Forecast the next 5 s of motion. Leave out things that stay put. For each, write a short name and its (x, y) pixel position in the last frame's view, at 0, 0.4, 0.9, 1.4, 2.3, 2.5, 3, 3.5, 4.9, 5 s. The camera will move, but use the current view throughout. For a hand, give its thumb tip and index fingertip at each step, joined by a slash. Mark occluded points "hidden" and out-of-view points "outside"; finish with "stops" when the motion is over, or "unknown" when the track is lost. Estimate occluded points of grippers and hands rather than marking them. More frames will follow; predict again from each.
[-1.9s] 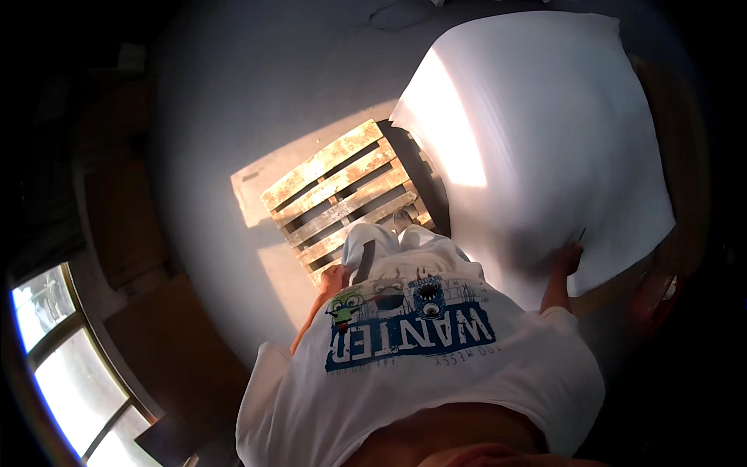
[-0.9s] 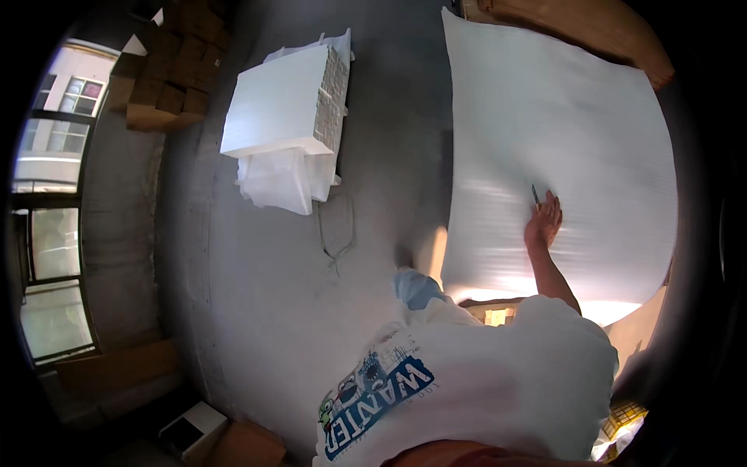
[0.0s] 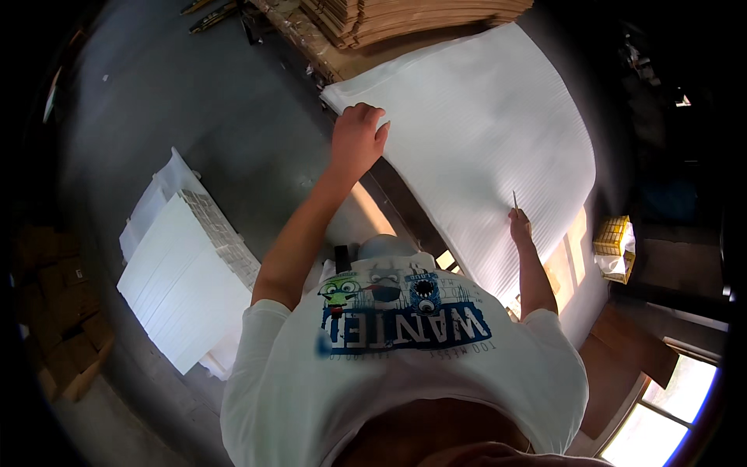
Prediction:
stack of large white foam sheets: (484, 146) (481, 117) (455, 86) (447, 98) (449, 103) (456, 99) (483, 114) (494, 129) (534, 195) (526, 194)
yellow utility knife: (516, 207) (438, 103) (392, 78) (348, 59) (348, 59) (348, 59) (348, 59) hidden hidden hidden
left hand: (386, 124)/(379, 113) (354, 116)/(342, 104) (351, 119)/(349, 109) (336, 111)/(330, 109) (360, 106)/(356, 106) (357, 104)/(360, 106) (359, 99)/(354, 104) (376, 30)/(375, 37) outside outside
right hand: (513, 208)/(511, 212) (436, 100)/(423, 109) (373, 83)/(385, 102) (370, 107)/(378, 109) (362, 95)/(380, 95) (358, 93)/(375, 92) (345, 102)/(347, 100) (460, 267)/(450, 234) (518, 330)/(517, 327) (519, 325)/(519, 324)

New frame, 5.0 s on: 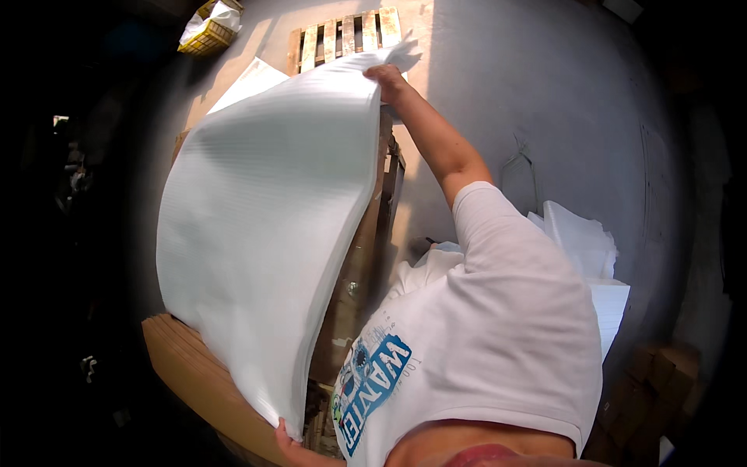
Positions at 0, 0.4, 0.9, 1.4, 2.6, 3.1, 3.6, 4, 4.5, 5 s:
stack of large white foam sheets: (263, 204) (252, 185) (309, 11) (469, 8) outside (504, 7) (499, 20) (509, 13) stops
left hand: (277, 419)/(282, 416) (208, 395)/(204, 383) (57, 192)/(63, 171) outside outside (410, 3)/(405, 4) (432, 30)/(423, 31) (505, 31)/(507, 34) (493, 42)/(489, 43) (490, 81)/(487, 78)
right hand: (363, 66)/(361, 65) (334, 21)/(335, 19) outside unknown

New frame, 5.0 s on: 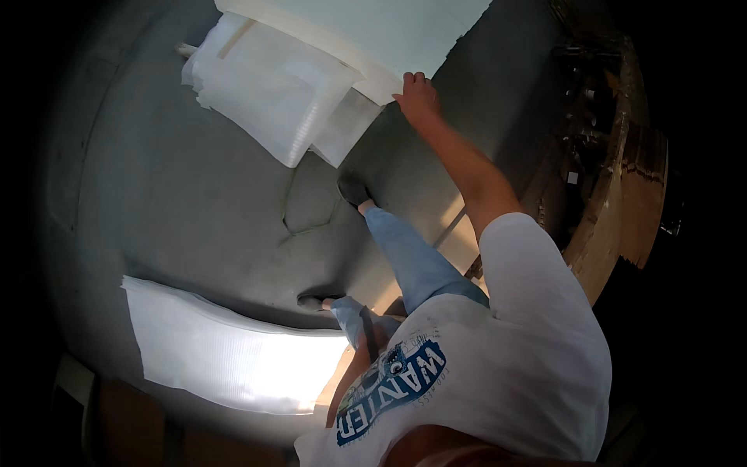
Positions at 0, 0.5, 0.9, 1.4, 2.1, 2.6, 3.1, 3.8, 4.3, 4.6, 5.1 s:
long white slat: hidden (330, 20) (266, 29) (228, 379) (274, 360) (282, 324) (280, 324) (266, 325) (272, 323) (231, 338) (182, 301)
left hand: (377, 324)/(374, 326) (398, 289)/(396, 294) (372, 315)/(360, 318) (351, 348)/(372, 337) (327, 358)/(325, 351) (307, 329)/(306, 322) (314, 327)/(314, 319) (298, 335)/(304, 339) (282, 326)/(277, 332) (243, 342)/(238, 348) (210, 312)/(204, 321)
right hand: (397, 98)/(408, 82) (413, 85)/(418, 71) (392, 123)/(390, 99) (276, 360)/(267, 349) (210, 353)/(217, 357) (226, 310)/(233, 319) (228, 311)/(231, 321) (220, 307)/(219, 300) (223, 306)/(220, 295) (225, 305)/(225, 297) (228, 305)/(228, 299)

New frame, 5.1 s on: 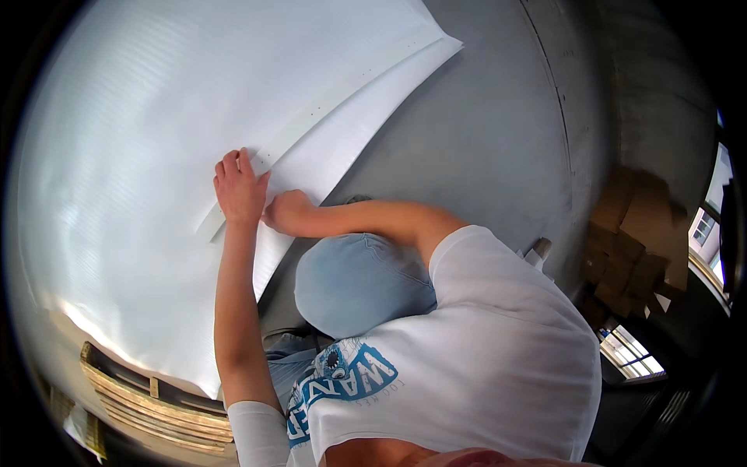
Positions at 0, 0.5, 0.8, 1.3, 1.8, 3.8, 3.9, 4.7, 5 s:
long white slat: (315, 114) (321, 111) (314, 124) (322, 112) (326, 123) (319, 129) (319, 128) (307, 149) (310, 146)
left hand: (262, 173)/(243, 148) (252, 218)/(235, 205) (243, 235)/(225, 221) (242, 242)/(228, 230) (255, 250)/(241, 238) (249, 299)/(239, 284) (251, 295)/(242, 279) (251, 247)/(240, 257) (247, 251)/(238, 262)
right hand: (268, 221)/(278, 222) (263, 217)/(281, 216) (266, 215)/(285, 212) (263, 218)/(277, 216) (274, 222)/(281, 228) (347, 106)/(324, 105) (347, 108)/(324, 106) (344, 117)/(320, 113) (344, 116)/(320, 112)

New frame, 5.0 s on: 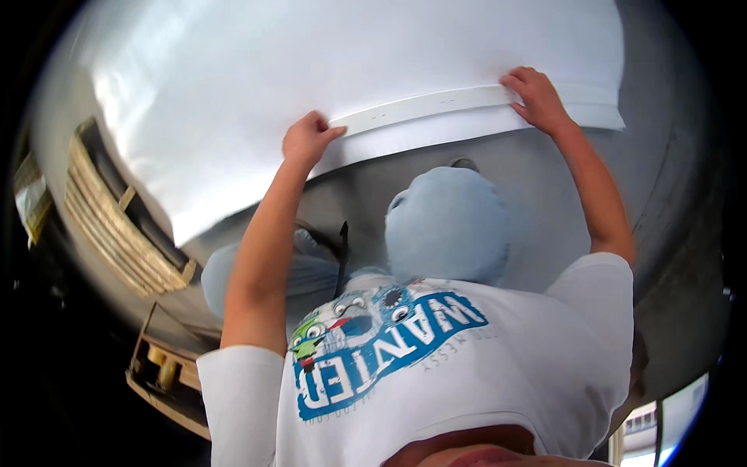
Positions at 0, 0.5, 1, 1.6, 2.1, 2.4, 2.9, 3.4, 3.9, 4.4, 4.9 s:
long white slat: (479, 97) (517, 101) (463, 101) (474, 98) (469, 97) (470, 96) (484, 64) outside (169, 33) (184, 36) (199, 74)
left hand: (342, 130)/(322, 133) (330, 134)/(316, 138) (326, 141)/(323, 135) (310, 136)/(294, 140) (313, 136)/(311, 151) (315, 133)/(311, 149) (315, 133)/(311, 144) (321, 133)/(319, 134) (330, 134)/(335, 146) (328, 134)/(335, 156) (328, 131)/(332, 153)
right hand: (517, 100)/(506, 81) (540, 101)/(528, 93) (536, 95)/(523, 80) (541, 96)/(527, 78) (541, 91)/(527, 75) (541, 91)/(526, 75) (559, 84)/(553, 64) outside (192, 23)/outside (212, 40)/(230, 15) (248, 39)/(244, 32)

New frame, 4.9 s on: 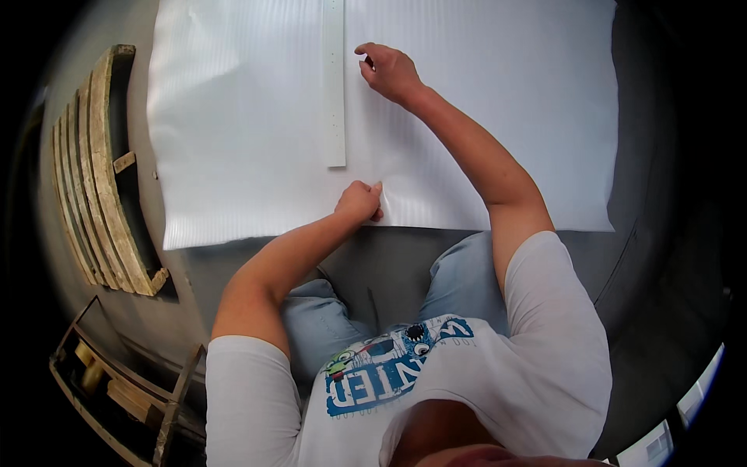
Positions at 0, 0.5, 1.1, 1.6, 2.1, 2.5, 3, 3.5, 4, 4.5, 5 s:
long white slat: (334, 41) (334, 41) (334, 41) (343, 31) (346, 16) (346, 16) (346, 16) (336, 21) stops
left hand: (380, 185)/(376, 207) (378, 185)/(374, 207) (377, 181)/(371, 203) (335, 121)/(314, 112) (387, 49)/(407, 31) (387, 50)/(407, 38) (365, 89)/(373, 65) (350, 97)/(318, 88) (347, 100)/(319, 91) (346, 100)/(318, 91) (343, 92)/(316, 82)
right hand: (364, 62)/(360, 53) (409, 199)/(406, 194) (394, 195)/(381, 180) (396, 197)/(379, 181) (396, 199)/(378, 183) (394, 198)/(376, 187) (396, 193)/(380, 184) (402, 192)/(385, 182) stops

